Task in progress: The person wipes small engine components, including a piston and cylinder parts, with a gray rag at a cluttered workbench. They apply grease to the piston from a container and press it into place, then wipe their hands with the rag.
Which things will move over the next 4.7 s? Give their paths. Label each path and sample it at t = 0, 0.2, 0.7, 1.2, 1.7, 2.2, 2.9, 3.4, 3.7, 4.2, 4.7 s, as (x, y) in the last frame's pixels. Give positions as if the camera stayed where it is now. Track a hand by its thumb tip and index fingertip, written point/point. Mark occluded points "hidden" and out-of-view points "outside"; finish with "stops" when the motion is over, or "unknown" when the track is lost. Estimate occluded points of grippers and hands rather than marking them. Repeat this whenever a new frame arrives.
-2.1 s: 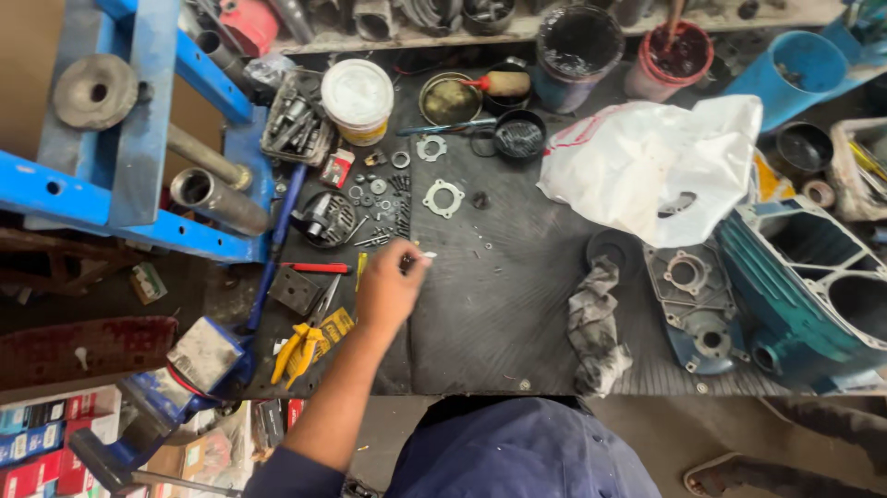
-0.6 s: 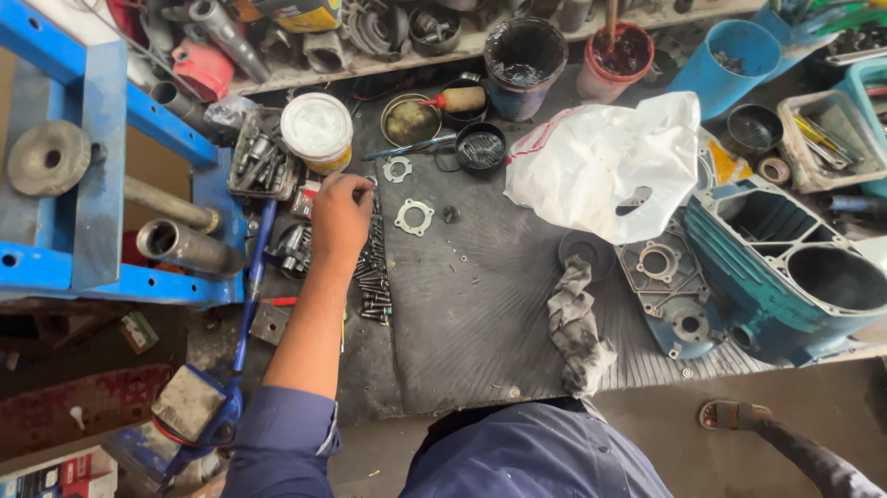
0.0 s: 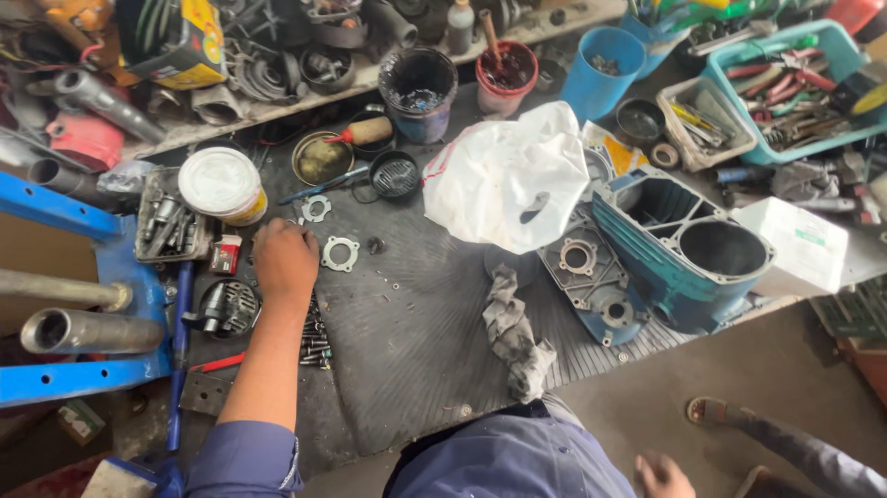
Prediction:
gray rag: (516, 336) (516, 336) (507, 328) (504, 324) (503, 321) (505, 327) (509, 363) (557, 428) (530, 440) (485, 483) (362, 466)
square metal plate with round center valve: hidden hidden hidden hidden hidden (461, 308) (461, 336) stops
left hand: (313, 227)/(306, 225) (348, 206)/(343, 202) outside outside outside (448, 324)/(451, 317) (527, 406)/(519, 397) (580, 457)/(567, 420) (557, 486)/(551, 465) outside/(460, 490) (333, 446)/(339, 450)
right hand: (627, 428)/(635, 417) (621, 385)/(627, 365) (530, 340)/(530, 324) (526, 323)/(536, 314) (528, 337)/(535, 329) (525, 353)/(533, 346) (548, 408)/(546, 394) (582, 482)/(572, 452) (588, 478)/(582, 461) (495, 486)/(493, 473) (450, 389)/(431, 322)

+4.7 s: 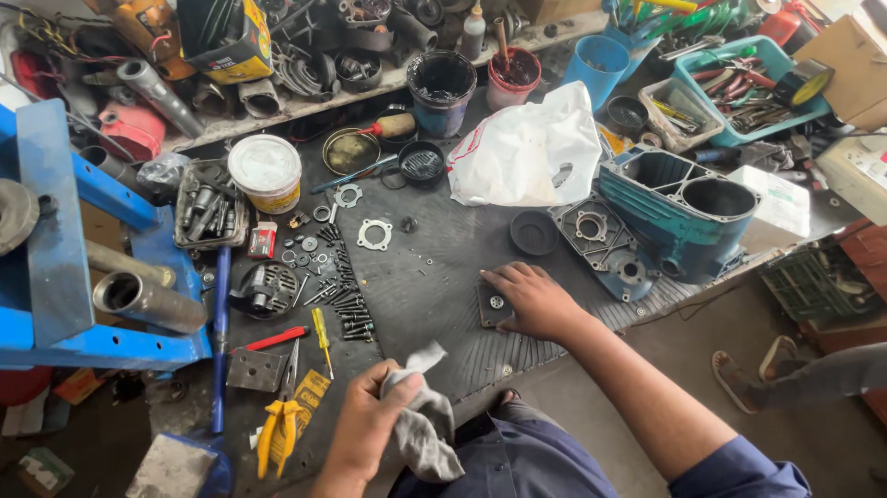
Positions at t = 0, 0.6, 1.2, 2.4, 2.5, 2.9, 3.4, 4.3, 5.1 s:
gray rag: (423, 419) (429, 354) (553, 309) (563, 283) (570, 303) (578, 300) (591, 307) (582, 303) (583, 309)
square metal plate with round center valve: (496, 303) (544, 349) (556, 350) (552, 313) (552, 312) (550, 303) (555, 305) (566, 307) hidden
left hand: (412, 379)/(413, 388) (442, 371)/(441, 355) (554, 306)/(557, 300) (571, 303)/(565, 270) (572, 307)/(566, 272) (570, 302)/(561, 281) (588, 299)/(576, 285) (594, 298)/(577, 270) (593, 312)/(589, 287)
right hand: (504, 332)/(483, 271) (580, 360)/(532, 298) (580, 378)/(596, 312) (636, 288)/(618, 289) (611, 327)/(588, 322) (627, 291)/(600, 293) (632, 297)/(604, 300) (622, 288)/(632, 278) (605, 316)/(602, 309)

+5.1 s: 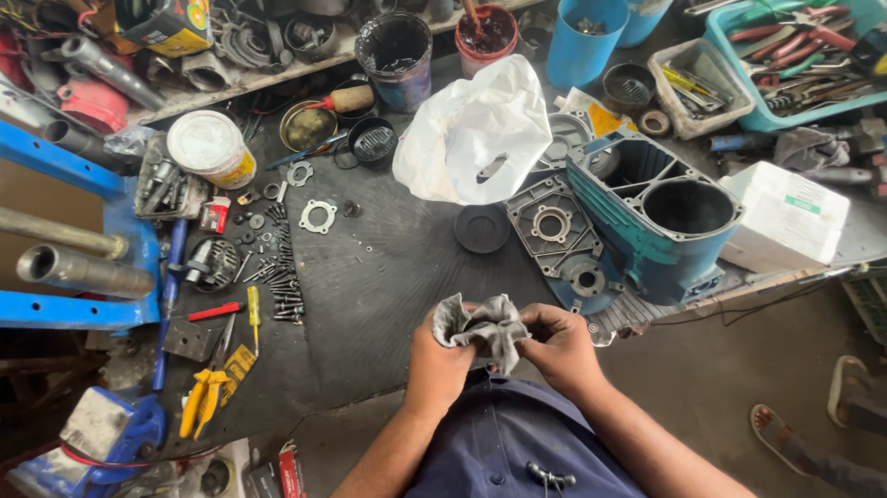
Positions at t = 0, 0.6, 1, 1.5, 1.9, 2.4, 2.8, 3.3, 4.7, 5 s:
gray rag: (480, 326) (479, 324) (457, 322) (465, 321) (496, 337) (469, 332) (480, 341) (465, 326) (385, 356) (363, 320)
square metal plate with round center valve: hidden hidden hidden hidden (504, 326) (483, 317) (498, 305) (491, 298) (398, 328) (406, 321)
left hand: (479, 334)/(481, 305) (477, 331)/(482, 309) (447, 323)/(451, 287) (449, 317)/(456, 311) (496, 360)/(499, 320) (457, 325)/(458, 317) (470, 344)/(473, 306) (431, 309)/(452, 304) (369, 339)/(374, 343) (296, 311)/(285, 273)
right hand: (514, 336)/(511, 328) (508, 334)/(506, 317) (501, 340)/(497, 316) (502, 336)/(498, 324) (534, 306)/(527, 300) (512, 335)/(506, 326) (525, 325)/(518, 317) (507, 332)/(503, 310) (419, 353)/(415, 336) (422, 354)/(425, 338)

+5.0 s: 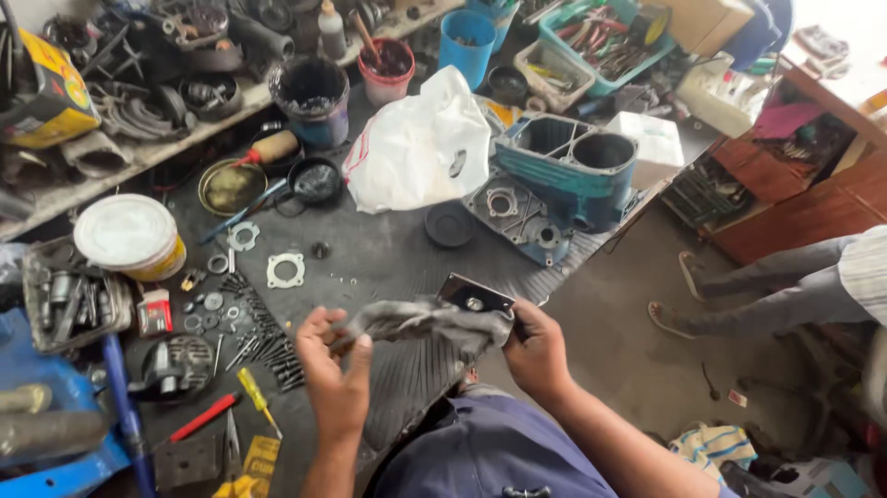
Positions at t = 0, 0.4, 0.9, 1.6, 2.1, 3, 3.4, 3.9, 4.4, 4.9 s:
gray rag: (427, 322) (482, 316) (525, 350) (464, 380) (543, 331) (481, 323) (446, 326) (428, 359) (417, 306) (377, 320)
square metal plate with round center valve: (475, 300) (450, 329) (463, 342) (436, 370) (269, 237) stops
left hand: (369, 337)/(339, 309) (410, 336)/(429, 322) (434, 349)/(447, 343) (385, 387)/(391, 374) (249, 246)/(252, 243) (449, 370)/(439, 367) (432, 329)/(437, 313) (443, 334)/(437, 309) (418, 316)/(415, 292) (385, 287)/(382, 273)
right hand: (494, 325)/(491, 309) (483, 351)/(493, 358) (539, 292)/(518, 286) (473, 342)/(473, 364) (578, 301)/(556, 300) (483, 350)/(485, 314) (490, 322)/(500, 279) (712, 340)/outside (420, 395)/(402, 296) (345, 57)/(339, 42)

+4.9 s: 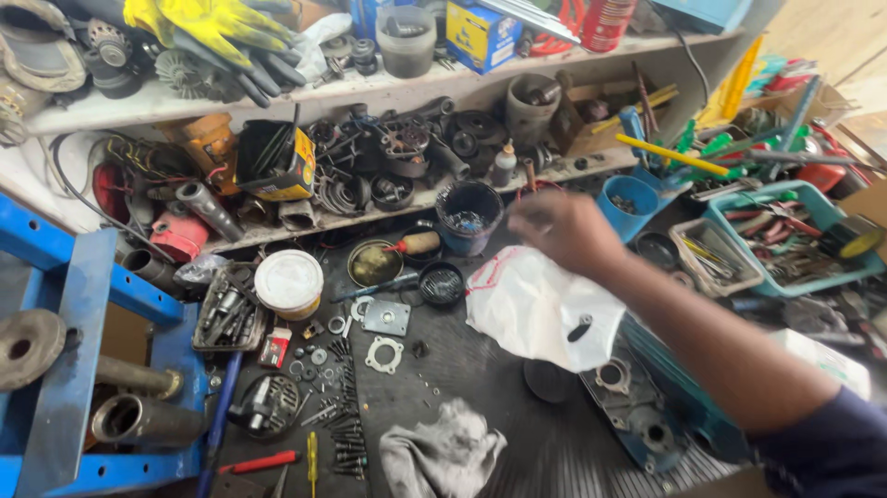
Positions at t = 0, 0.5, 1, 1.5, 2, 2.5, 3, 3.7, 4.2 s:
gray rag: (443, 451) (443, 408) (445, 422) (457, 427) (427, 458) outside outside outside outside
round black piston part: hidden hidden hidden hidden (538, 326) outside outside outside outside
left hand: (464, 421)/(465, 403) (460, 390)/(460, 379) (455, 421)/(454, 408) (455, 421)/(452, 407) (422, 430)/(410, 402) outside outside outside (512, 489)/(514, 472)
right hand: (511, 229)/(511, 213) (484, 108)/(478, 102) (477, 119)/(452, 106) (497, 102)/(498, 95) (570, 316)/(558, 306) outside outside outside outside

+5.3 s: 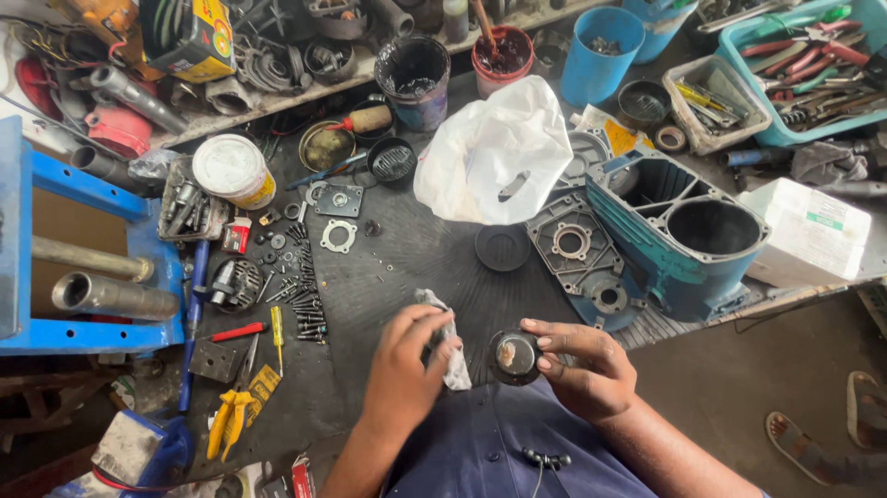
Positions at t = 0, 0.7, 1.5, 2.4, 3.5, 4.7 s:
gray rag: (446, 342) (446, 293) stops
round black piston part: (514, 356) (493, 337) (482, 335) (480, 344) (482, 339) (477, 319)
left hand: (460, 346)/(448, 313) (505, 368)/(480, 300) (492, 356)/(470, 306) (448, 338)/(466, 321) (464, 360)/(468, 326) (481, 343)/(460, 297)
right hand: (531, 355)/(540, 360) (533, 331)/(509, 330) (503, 358)/(496, 348) (486, 376)/(509, 315) (487, 370)/(521, 313) (501, 342)/(490, 330)

